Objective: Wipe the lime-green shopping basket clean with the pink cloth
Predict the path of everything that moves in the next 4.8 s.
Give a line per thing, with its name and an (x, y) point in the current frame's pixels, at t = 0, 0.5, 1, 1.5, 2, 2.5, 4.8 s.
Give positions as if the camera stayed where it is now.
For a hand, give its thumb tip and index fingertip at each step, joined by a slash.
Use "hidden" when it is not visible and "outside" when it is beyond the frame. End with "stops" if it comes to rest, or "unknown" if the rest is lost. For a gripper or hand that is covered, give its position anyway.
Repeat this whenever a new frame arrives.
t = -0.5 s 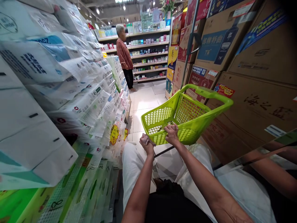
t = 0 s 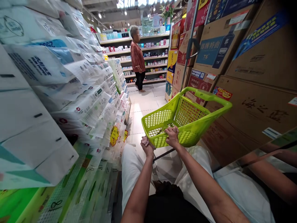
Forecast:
pink cloth: (147, 143) (148, 143) (149, 138) (146, 130) (150, 138) (143, 130) hidden
right hand: (168, 138)/(164, 134) (169, 140)/(165, 135) (173, 140)/(169, 136) (173, 143)/(169, 141) (178, 142)/(175, 142) stops

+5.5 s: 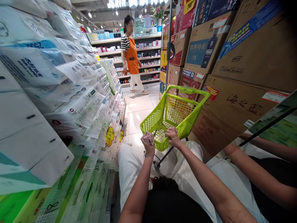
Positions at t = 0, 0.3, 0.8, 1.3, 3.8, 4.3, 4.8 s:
lime-green shopping basket cart: (170, 119) (171, 121) (170, 120) (168, 118) (160, 118) stops
pink cloth: (149, 138) (143, 131) (150, 136) (151, 132) (146, 129) hidden hidden
left hand: (151, 141)/(151, 135) (144, 134)/(146, 129) (150, 138)/(153, 134) (153, 135)/(155, 131) (150, 129)/(150, 127) unknown
right hand: (169, 138)/(165, 139) (174, 137)/(171, 139) (165, 138)/(167, 142) (170, 139)/(173, 144) stops

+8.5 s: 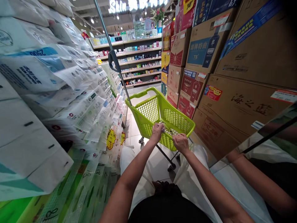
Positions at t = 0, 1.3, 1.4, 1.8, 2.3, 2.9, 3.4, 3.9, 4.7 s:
pink cloth: (161, 127) (127, 113) (127, 115) (137, 121) (137, 120) (138, 119) (148, 128) (155, 133) (164, 139)
left hand: (160, 130)/(164, 127) (129, 115)/(128, 110) (129, 115)/(128, 111) (138, 121)/(137, 117) (138, 123)/(136, 117) (141, 125)/(140, 118) (150, 132)/(148, 124) (158, 138)/(157, 132) (167, 146)/(167, 142)

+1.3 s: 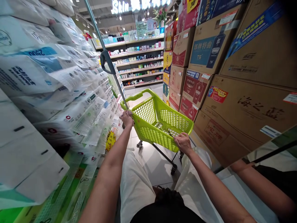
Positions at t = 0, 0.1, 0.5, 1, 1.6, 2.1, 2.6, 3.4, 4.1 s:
pink cloth: (127, 115) (127, 116) (137, 123) (137, 122) (138, 121) (148, 130) (156, 135) (165, 143) (165, 152)
left hand: (129, 117)/(129, 112) (129, 117)/(128, 112) (138, 123)/(138, 119) (138, 125)/(136, 118) (141, 127)/(140, 120) (150, 134)/(148, 127) (158, 141)/(158, 135) (168, 149)/(168, 145) (167, 153)/(168, 150)

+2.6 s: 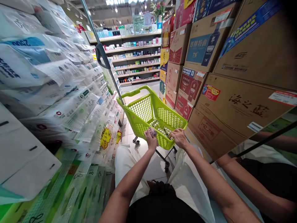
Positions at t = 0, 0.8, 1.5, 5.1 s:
pink cloth: (151, 132) (160, 139) (160, 148) hidden
left hand: (154, 137)/(153, 131) (163, 145)/(163, 141) (162, 149)/(163, 146) unknown
right hand: (172, 133)/(169, 139) (172, 134)/(168, 139) (173, 134)/(168, 139) (161, 129)/(163, 132)

